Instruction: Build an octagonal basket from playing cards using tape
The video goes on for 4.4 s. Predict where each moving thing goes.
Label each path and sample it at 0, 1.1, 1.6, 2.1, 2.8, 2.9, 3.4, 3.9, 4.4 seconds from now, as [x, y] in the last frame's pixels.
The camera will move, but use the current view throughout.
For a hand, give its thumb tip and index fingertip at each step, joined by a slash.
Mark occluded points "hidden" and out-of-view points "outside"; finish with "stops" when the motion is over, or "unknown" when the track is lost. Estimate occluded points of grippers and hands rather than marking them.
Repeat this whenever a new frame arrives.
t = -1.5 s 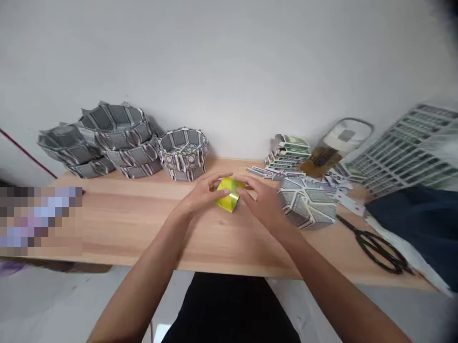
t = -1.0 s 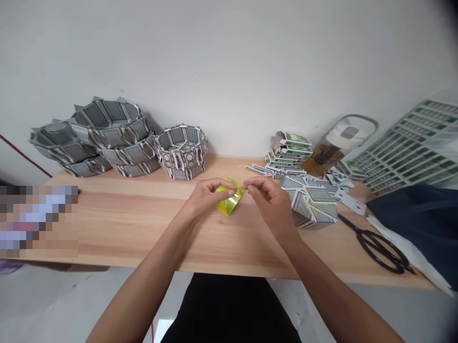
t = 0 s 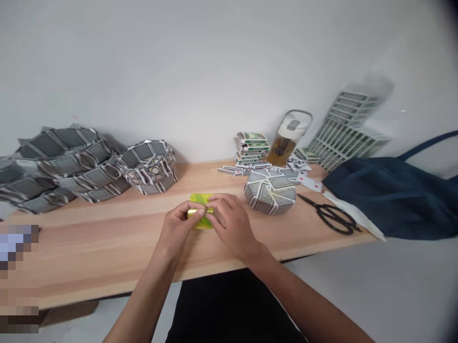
yellow-green tape roll: [201, 211] [265, 250] [270, 246] [254, 233] [256, 233] [257, 233] [261, 239] [264, 252] [259, 201]
left hand: [206, 211]/[203, 211] [271, 249]/[265, 230] [280, 252]/[266, 230] [263, 240]/[262, 221] [263, 235]/[263, 225] [265, 237]/[263, 224] [268, 232]/[265, 223] [273, 231]/[272, 227] [285, 184]/[282, 187]
right hand: [209, 213]/[205, 209] [286, 231]/[282, 239] [287, 213]/[286, 223] [276, 217]/[274, 225] [282, 212]/[280, 218] [282, 205]/[280, 211] [274, 199]/[273, 204] [281, 197]/[280, 202] [304, 155]/[299, 159]

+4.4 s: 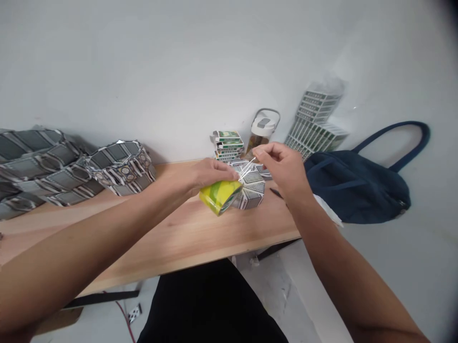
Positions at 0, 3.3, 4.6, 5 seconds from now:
yellow-green tape roll: [220, 195] [208, 166] stops
left hand: [242, 178]/[241, 181] [227, 174]/[223, 173] stops
right hand: [257, 151]/[255, 155] [235, 178]/[235, 171] [224, 183]/[225, 172] [225, 183]/[226, 173]

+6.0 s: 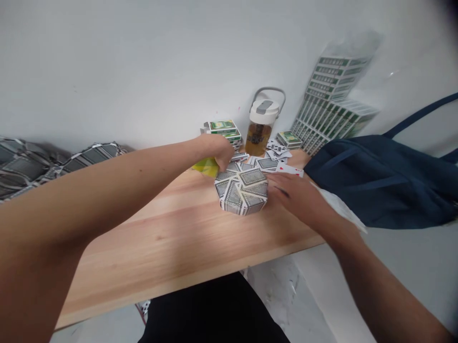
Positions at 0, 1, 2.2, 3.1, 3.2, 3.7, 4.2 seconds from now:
yellow-green tape roll: [205, 166] [196, 168] hidden [200, 163] stops
black scissors: [284, 193] [287, 193] [253, 176] [243, 170] stops
left hand: [220, 174]/[224, 171] [214, 175]/[213, 175] unknown
right hand: [271, 188]/[264, 180] [288, 197]/[292, 194] [250, 183]/[259, 179] [241, 176]/[254, 172] stops

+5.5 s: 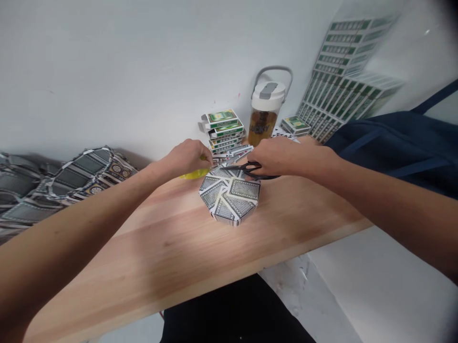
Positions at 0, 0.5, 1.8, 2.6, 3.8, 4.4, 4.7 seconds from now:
yellow-green tape roll: [193, 170] [176, 171] [155, 189] [152, 190] [161, 265] [158, 265] [158, 261]
black scissors: [250, 170] [252, 164] [303, 193] stops
unfinished octagonal playing-card basket: [230, 195] [230, 195] [222, 198] [212, 205] [202, 233] stops
left hand: [204, 165]/[209, 167] [188, 165]/[188, 163] [148, 177]/[152, 175] [144, 179]/[149, 175] [181, 267]/[144, 240] [189, 261]/[156, 245] [188, 258]/[157, 241]
right hand: [249, 172]/[259, 167] [250, 169]/[261, 165] [217, 200]/[219, 173] [199, 201]/[197, 174] [182, 254]/[178, 268] [188, 267]/[179, 281] [187, 273]/[180, 289]

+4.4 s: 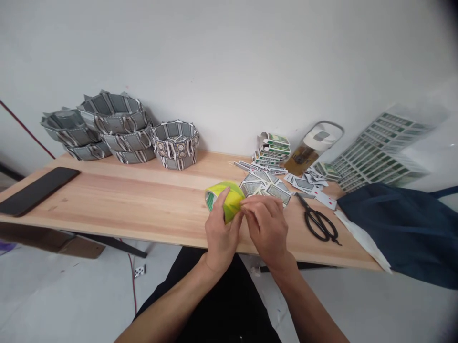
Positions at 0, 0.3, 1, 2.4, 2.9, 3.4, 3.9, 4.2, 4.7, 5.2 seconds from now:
yellow-green tape roll: [225, 201] [222, 200] [223, 206] [225, 202] [224, 198] [229, 224] [231, 224] [230, 228] [232, 221] [242, 225]
left hand: [240, 211]/[227, 189] [235, 211]/[223, 190] [235, 220]/[225, 196] [231, 218]/[233, 197] [230, 209]/[238, 204] [236, 214]/[235, 207] [241, 223]/[233, 202] [239, 219]/[238, 209] [243, 215]/[244, 213] [251, 216]/[252, 204]
right hand: [248, 208]/[241, 212] [244, 213]/[237, 219] [242, 213]/[236, 216] [246, 224]/[241, 227] [247, 203]/[244, 208] [251, 190]/[251, 195] [260, 189]/[260, 193] [264, 189]/[263, 195] [273, 185]/[273, 190] [293, 181]/[290, 186]

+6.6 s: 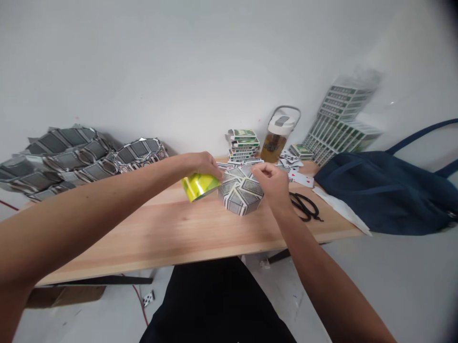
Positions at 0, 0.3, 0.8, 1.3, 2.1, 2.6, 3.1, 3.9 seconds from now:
black scissors: [304, 206] [304, 206] [304, 206] [304, 206] [304, 206] [304, 206] [304, 206] [294, 194]
left hand: [225, 182]/[217, 181] [222, 186]/[213, 183] [222, 188]/[213, 185] [224, 189]/[216, 186] [225, 191]/[217, 187] stops
right hand: [255, 168]/[252, 172] [249, 173]/[248, 179] [245, 176]/[245, 179] [242, 176]/[245, 176] [244, 175]/[239, 169] [232, 190]/[236, 175] [229, 196]/[230, 180] [285, 202]/[293, 207]

